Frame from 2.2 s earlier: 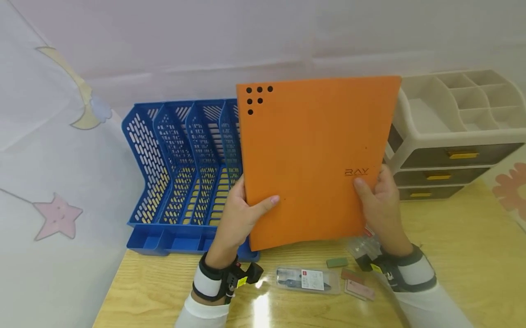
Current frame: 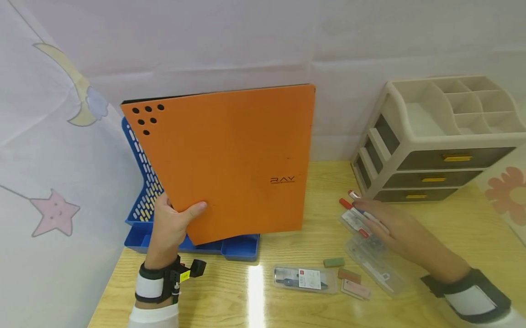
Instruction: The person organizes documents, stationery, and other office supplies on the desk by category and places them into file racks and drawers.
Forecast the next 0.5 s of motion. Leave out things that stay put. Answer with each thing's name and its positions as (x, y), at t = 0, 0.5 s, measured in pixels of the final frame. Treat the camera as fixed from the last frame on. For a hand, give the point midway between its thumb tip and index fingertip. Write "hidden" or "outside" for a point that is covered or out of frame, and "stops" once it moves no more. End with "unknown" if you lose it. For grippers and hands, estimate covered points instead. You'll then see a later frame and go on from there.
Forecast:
orange folder: (231, 164) (210, 163)
left hand: (205, 192) (188, 194)

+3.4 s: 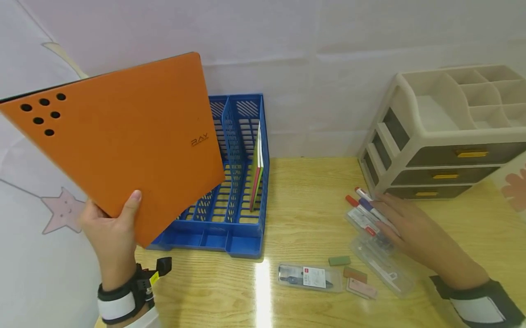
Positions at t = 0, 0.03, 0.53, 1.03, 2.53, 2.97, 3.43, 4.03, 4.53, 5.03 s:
orange folder: (136, 143) (135, 142) (164, 142) (179, 136) (200, 131) (206, 143) (205, 150) (207, 152) stops
left hand: (134, 185) (135, 185) (173, 183) (190, 178) (212, 178) (218, 190) (220, 193) (219, 194) (220, 193) (202, 190)
right hand: (380, 215) (381, 215) (378, 208) (377, 210) (382, 213) (383, 213) (389, 215) (417, 205) (470, 176) (506, 163)

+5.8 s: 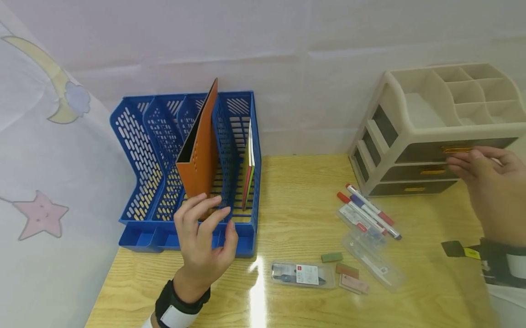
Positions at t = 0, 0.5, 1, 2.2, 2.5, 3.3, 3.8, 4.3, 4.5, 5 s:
translucent drawer with gold handle: (452, 149) (452, 149) (449, 150) (458, 163) (461, 166) (468, 173) stops
left hand: (232, 217) (256, 219) (278, 222) (302, 230) (302, 231) (305, 234) (304, 234) (307, 237) (308, 239) (308, 242)
right hand: (483, 151) (475, 150) (468, 150) unknown

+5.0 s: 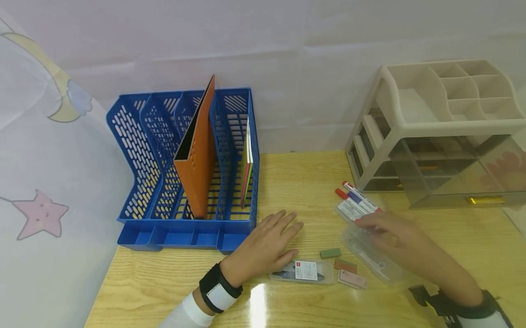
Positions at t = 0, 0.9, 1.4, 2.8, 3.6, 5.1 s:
green eraser: (330, 252) (330, 252) (329, 253) (342, 236) hidden (428, 165)
right hand: (370, 234) (330, 252) (331, 258) (341, 241) (389, 228) (431, 163)

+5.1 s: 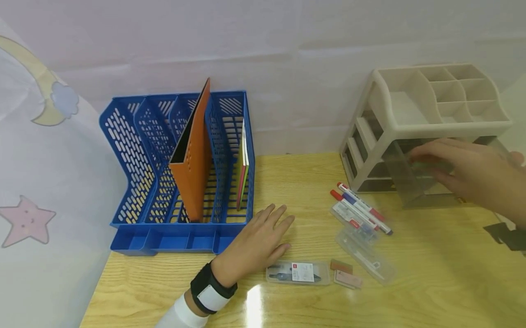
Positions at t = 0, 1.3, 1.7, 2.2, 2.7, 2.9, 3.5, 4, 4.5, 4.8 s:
left hand: (298, 233) (303, 236) (308, 238) (309, 244) unknown
right hand: (422, 163) (421, 166) (427, 161) (420, 196) (376, 239) (359, 254) (347, 283) (347, 286) (346, 277) (343, 271)

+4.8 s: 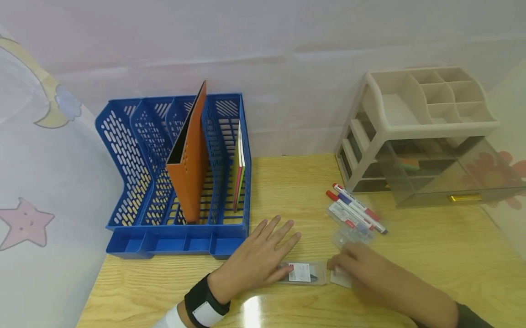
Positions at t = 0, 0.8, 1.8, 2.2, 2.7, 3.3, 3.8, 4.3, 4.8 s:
pink eraser: (347, 272) hidden (432, 181) (439, 171) (440, 167) (436, 163) stops
left hand: (302, 252) (306, 249) (311, 246) (315, 246) (320, 248) (319, 247) (316, 245) (314, 245) (311, 251)
right hand: (339, 270) (368, 248) (442, 181) (444, 171) (435, 167) (438, 165) (433, 160) unknown

